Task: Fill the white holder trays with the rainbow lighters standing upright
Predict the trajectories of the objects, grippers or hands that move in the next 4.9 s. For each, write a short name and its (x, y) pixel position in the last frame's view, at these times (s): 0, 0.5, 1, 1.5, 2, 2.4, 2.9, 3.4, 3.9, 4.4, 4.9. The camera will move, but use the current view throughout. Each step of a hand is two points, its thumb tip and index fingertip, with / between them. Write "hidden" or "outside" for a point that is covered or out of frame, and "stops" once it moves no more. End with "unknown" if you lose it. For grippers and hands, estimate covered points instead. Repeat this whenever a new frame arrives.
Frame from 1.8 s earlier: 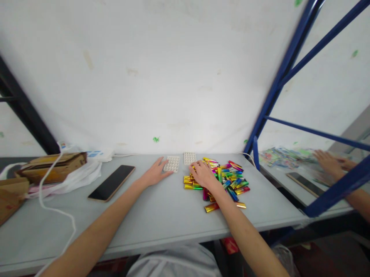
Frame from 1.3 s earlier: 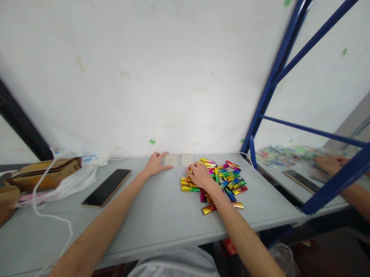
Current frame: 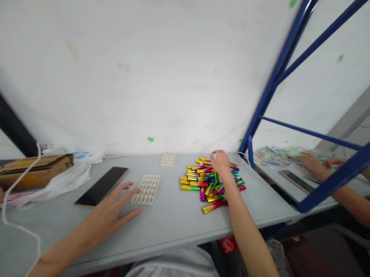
white holder tray: (146, 189) (160, 183) (169, 171) (170, 169) (163, 176) (169, 180) (171, 179) (170, 181) stops
gold lighter: hidden hidden (206, 157) (205, 158) (208, 150) (186, 150) (177, 160) (178, 162) (169, 168) (164, 171) (158, 170)
left hand: (134, 207)/(140, 192) (157, 194)/(160, 178) (162, 178)/(169, 165) (163, 179)/(169, 166) (156, 186)/(165, 167) (165, 189)/(171, 170) (169, 189)/(166, 175) (165, 191)/(166, 175) stops
right hand: (212, 154)/(212, 153) (204, 160)/(203, 156) (203, 162)/(201, 159) (203, 163)/(202, 160) (206, 150)/(207, 153) (185, 142)/(185, 153) (173, 153)/(179, 164) (175, 155)/(179, 166) (164, 166)/(170, 172) (163, 174)/(166, 173) (183, 171)/(182, 173)

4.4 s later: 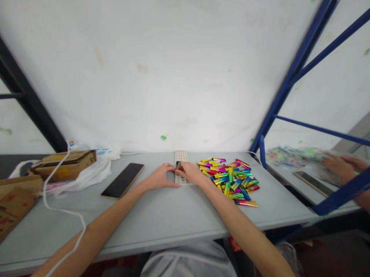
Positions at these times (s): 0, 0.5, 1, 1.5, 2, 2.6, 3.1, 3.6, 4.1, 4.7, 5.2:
red and gold lighter: (226, 205) (226, 205) (223, 206) (226, 194) (207, 156) (194, 158) (195, 162) (183, 167) (180, 170) stops
left hand: (180, 187)/(178, 174) (180, 187)/(177, 173) (179, 187)/(175, 175) (180, 185)/(175, 174) (173, 185)/(169, 176) (183, 188)/(174, 179) stops
right hand: (176, 171)/(178, 170) (199, 168)/(198, 170) (224, 207)/(215, 203) (224, 196)/(220, 190) (201, 156)/(201, 153) (191, 151)/(188, 158) (190, 158)/(193, 167) (179, 165)/(183, 171) (179, 170)/(182, 171) (196, 162)/(197, 164) (204, 160)/(202, 158)

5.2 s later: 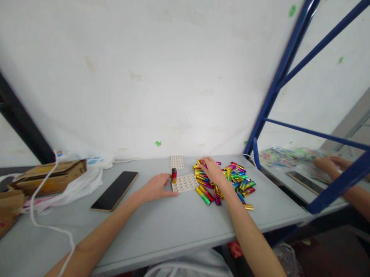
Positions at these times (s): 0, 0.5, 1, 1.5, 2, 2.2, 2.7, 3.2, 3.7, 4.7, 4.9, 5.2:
red and gold lighter: (203, 164) (196, 166) (191, 169) (189, 172) (189, 174) (190, 174) (182, 177) (176, 179) stops
magenta and gold lighter: hidden hidden hidden hidden hidden hidden hidden hidden hidden (209, 168) (207, 164) (197, 167)
right hand: (200, 165)/(198, 163) (193, 163)/(194, 161) (187, 163)/(187, 168) (188, 162)/(189, 179) (188, 166)/(187, 178) (188, 164)/(186, 178) (177, 174)/(178, 173) (176, 177)/(176, 177) (178, 178)/(176, 177) (211, 172)/(207, 170) (207, 165)/(205, 165) (193, 165)/(194, 167)

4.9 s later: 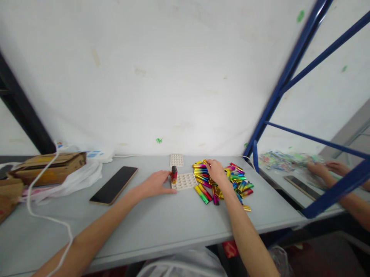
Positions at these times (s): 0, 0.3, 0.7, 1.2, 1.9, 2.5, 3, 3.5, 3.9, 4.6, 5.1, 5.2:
magenta and gold lighter: (207, 164) (197, 166) (195, 169) (192, 169) (187, 170) (177, 179) stops
magenta and gold lighter: hidden hidden hidden hidden hidden hidden hidden hidden (202, 167) (197, 163) (195, 170) (194, 171)
right hand: (207, 164)/(205, 164) (194, 163)/(194, 166) (191, 160)/(189, 165) unknown

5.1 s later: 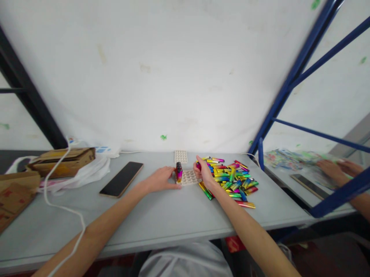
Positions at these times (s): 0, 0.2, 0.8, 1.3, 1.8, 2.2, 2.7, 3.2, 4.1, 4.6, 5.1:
magenta and gold lighter: (198, 166) (197, 167) (191, 168) (181, 178) (180, 179) (179, 179) (179, 179) (172, 179) (177, 183) stops
magenta and gold lighter: hidden hidden hidden hidden hidden (203, 162) (202, 159) (198, 160) (190, 167) (187, 170) (184, 172)
right hand: (196, 154)/(199, 170) (194, 157)/(198, 171) (188, 161)/(187, 164) (177, 177)/(180, 178) (181, 170)/(186, 175) (204, 165)/(202, 162) (199, 159)/(199, 159) (195, 154)/(192, 160) (189, 157)/(184, 164) (185, 166)/(188, 168) (197, 161)/(196, 164)

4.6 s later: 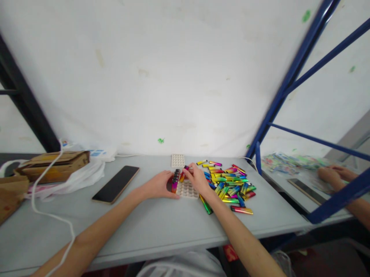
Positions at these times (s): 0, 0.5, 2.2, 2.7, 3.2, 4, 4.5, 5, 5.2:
blue and gold lighter: hidden hidden hidden (195, 166) (183, 177) stops
right hand: (182, 170)/(185, 171) (194, 165)/(194, 167) unknown

